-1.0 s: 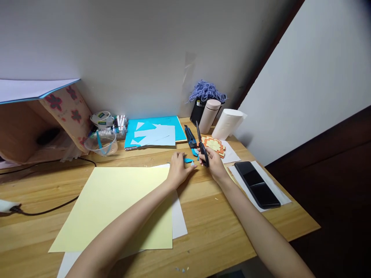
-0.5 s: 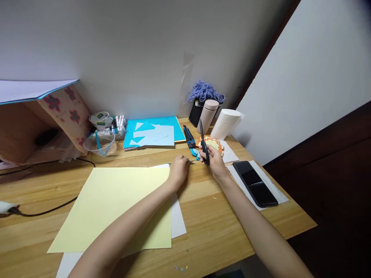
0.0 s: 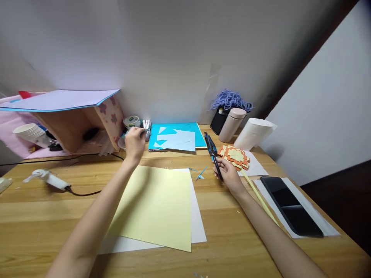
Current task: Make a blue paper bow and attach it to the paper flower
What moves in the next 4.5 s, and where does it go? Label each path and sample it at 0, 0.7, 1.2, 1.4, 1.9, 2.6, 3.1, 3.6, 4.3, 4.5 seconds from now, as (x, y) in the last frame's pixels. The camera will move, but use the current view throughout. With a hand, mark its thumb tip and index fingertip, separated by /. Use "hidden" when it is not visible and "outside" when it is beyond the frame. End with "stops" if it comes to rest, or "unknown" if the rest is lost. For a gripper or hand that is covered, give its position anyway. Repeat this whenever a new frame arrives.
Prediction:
black scissors: (215, 161) (213, 163) (216, 162) (215, 162) (206, 165) (213, 169) stops
yellow paper sheet: (155, 205) (155, 205) (155, 205) (155, 205) (141, 210) (146, 204) (157, 190) (158, 183) (159, 186) (159, 186)
thin blue paper slivers: (200, 175) (200, 175) (205, 173) (172, 140) hidden hidden hidden hidden hidden hidden
left hand: (146, 132)/(148, 130) (200, 184)/(196, 171) (196, 172)/(200, 174) (168, 141)/(170, 142) (133, 160)/(133, 159) (127, 171)/(123, 177) (132, 170)/(132, 169) (151, 190)/(156, 175) stops
right hand: (211, 167)/(214, 163) (210, 168)/(211, 164) (213, 167)/(214, 163) (212, 168)/(214, 163) (208, 172)/(208, 165) (190, 171)/(192, 164) (191, 172)/(189, 166) (188, 187)/(176, 181) (179, 205)/(169, 201) (177, 205)/(167, 201)

